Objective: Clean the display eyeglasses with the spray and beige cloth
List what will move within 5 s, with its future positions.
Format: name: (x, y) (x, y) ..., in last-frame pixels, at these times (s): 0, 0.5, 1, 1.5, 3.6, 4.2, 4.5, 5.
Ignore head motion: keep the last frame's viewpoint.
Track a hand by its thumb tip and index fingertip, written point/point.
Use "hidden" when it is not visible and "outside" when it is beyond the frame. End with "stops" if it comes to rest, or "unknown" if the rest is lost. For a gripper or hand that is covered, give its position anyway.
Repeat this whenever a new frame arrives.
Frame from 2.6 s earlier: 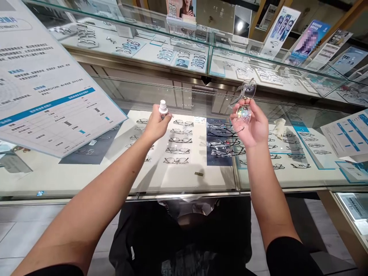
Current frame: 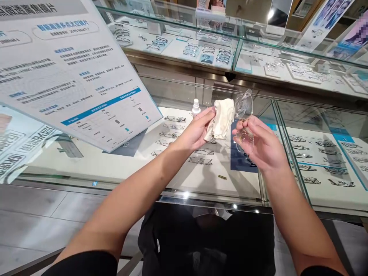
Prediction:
beige cleaning cloth: (221, 119) (227, 121) (227, 129) (228, 130) (217, 154) (209, 178) (218, 179) (227, 148)
thin gold-rimmed eyeglasses with tag: (244, 123) (233, 127) (229, 129) (229, 130) (228, 139) (225, 152) (225, 142) (234, 121)
left hand: (218, 109)/(223, 108) (231, 117)/(234, 114) (231, 118)/(232, 122) (233, 123)/(230, 115) (225, 127)/(223, 125) (224, 133)/(221, 141) (234, 159)/(222, 152) (239, 148)/(234, 138)
right hand: (246, 121)/(247, 127) (233, 127)/(233, 132) (223, 135)/(220, 136) (225, 134)/(221, 131) (230, 154)/(232, 157) (254, 156)/(250, 165) (248, 145)/(240, 151) (236, 126)/(235, 128)

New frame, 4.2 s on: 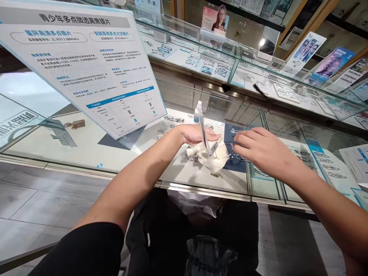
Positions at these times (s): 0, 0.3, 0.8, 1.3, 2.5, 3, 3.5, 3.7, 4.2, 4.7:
beige cleaning cloth: (210, 155) (217, 151) (223, 137) (226, 137) (216, 131) (218, 130) (222, 133) (220, 135) (226, 131) (223, 133)
thin gold-rimmed eyeglasses with tag: (221, 143) (222, 135) (230, 121) (230, 127) (230, 129) (232, 128) (225, 137) (223, 137) (225, 134) (223, 136)
left hand: (221, 128)/(218, 135) (228, 146)/(219, 143) (233, 140)/(229, 134) (235, 133)/(226, 137) (218, 121)/(218, 122) (218, 120)/(218, 122) (227, 127)/(227, 130) (228, 129)/(226, 131) (230, 130)/(228, 131) (231, 130)/(227, 128)
right hand: (243, 147)/(240, 154) (239, 137)/(233, 142) (231, 124)/(230, 127) (230, 127)/(230, 131) (231, 129)/(229, 133) (233, 128)/(232, 132) (224, 136)/(225, 140) (224, 136)/(225, 140) (225, 136)/(225, 139) (222, 138)/(224, 142)

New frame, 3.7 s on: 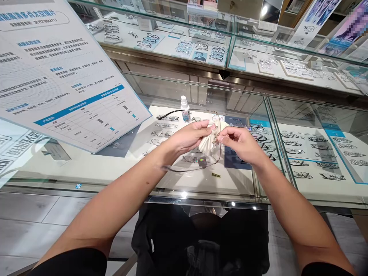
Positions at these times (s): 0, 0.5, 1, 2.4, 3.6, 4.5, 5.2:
beige cleaning cloth: (212, 136) (217, 133) (216, 135) (214, 130) (200, 160) (214, 145) (215, 141)
thin gold-rimmed eyeglasses with tag: (216, 139) (218, 136) (215, 139) (215, 139) (209, 143) (223, 118) (222, 116)
left hand: (220, 129)/(220, 130) (222, 132)/(221, 131) (223, 130)/(220, 126) (217, 117)/(215, 122) (202, 149)/(204, 152) (225, 129)/(218, 134) (222, 126)/(221, 135)
right hand: (215, 139)/(219, 143) (218, 139)/(219, 141) (213, 142)/(217, 145) (215, 136)/(216, 139) (223, 139)/(228, 153) (220, 119)/(218, 125) (222, 118)/(220, 121)

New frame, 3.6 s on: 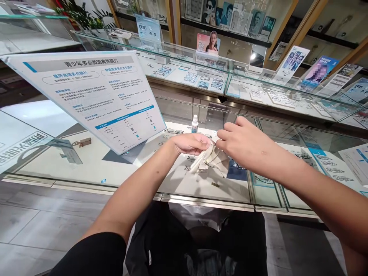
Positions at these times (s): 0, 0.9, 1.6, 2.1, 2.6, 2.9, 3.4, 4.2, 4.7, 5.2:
beige cleaning cloth: (208, 159) (218, 147) (219, 145) (218, 147) (219, 147) (221, 144) (212, 140) (207, 138) stops
thin gold-rimmed eyeglasses with tag: (215, 146) (225, 130) (224, 129) (224, 130) (223, 129) (227, 129) (244, 120) (227, 131) stops
left hand: (211, 149)/(211, 154) (226, 136)/(221, 141) (224, 135)/(223, 142) (226, 138)/(221, 142) (226, 138)/(221, 139) (227, 136)/(222, 139) (215, 128)/(211, 135) (223, 139)/(215, 118) (223, 141)/(217, 123) (223, 140)/(218, 124)
right hand: (225, 143)/(228, 153) (223, 130)/(221, 135) (224, 130)/(222, 133) (223, 131)/(220, 135) (222, 131)/(221, 135) (228, 128)/(226, 133) (247, 119)/(242, 124) (230, 132)/(229, 135) stops

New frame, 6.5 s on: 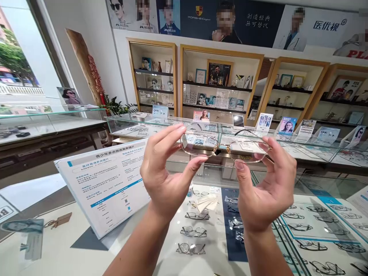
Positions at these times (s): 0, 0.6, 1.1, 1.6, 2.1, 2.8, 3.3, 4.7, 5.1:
thin gold-rimmed eyeglasses with tag: (223, 146) (218, 139) (218, 140) (216, 139) (215, 140) (214, 138) (214, 140) (217, 156) (219, 164)
left hand: (207, 159)/(186, 128) (205, 150)/(181, 122) (205, 149)/(184, 128) (203, 148)/(188, 129) (209, 152)/(187, 129) (208, 151)/(187, 130) (208, 148)/(191, 131) (211, 158)/(201, 142) (216, 163)/(207, 144)
right hand: (236, 162)/(271, 139) (233, 158)/(260, 135) (233, 153)/(255, 133) (234, 154)/(255, 133) (229, 150)/(244, 133) (233, 153)/(250, 134) (231, 150)/(244, 134) (222, 155)/(222, 157) (222, 167)/(224, 168)

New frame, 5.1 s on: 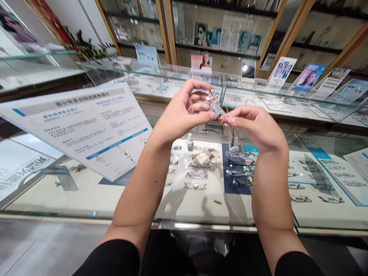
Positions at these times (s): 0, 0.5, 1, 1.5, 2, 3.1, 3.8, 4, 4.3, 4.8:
thin gold-rimmed eyeglasses with tag: (222, 117) (239, 141) (220, 151) (217, 150) (217, 149) (219, 152) (250, 185) stops
left hand: (217, 115)/(205, 89) (217, 143)/(218, 146) (211, 141)/(213, 143) (223, 155)/(218, 156) (217, 153)/(215, 155) (217, 156)/(215, 157) (244, 184)/(241, 187) (245, 183)/(241, 186) (247, 176)/(242, 175) (243, 165)/(242, 166)
right hand: (225, 120)/(227, 122) (241, 145)/(241, 145) (222, 154)/(224, 154) (219, 156)/(216, 154) (243, 156)/(241, 157) (244, 157)/(244, 158) (266, 146)/(263, 141) (262, 144)/(260, 140) (262, 143)/(260, 136) (259, 146)/(254, 141)

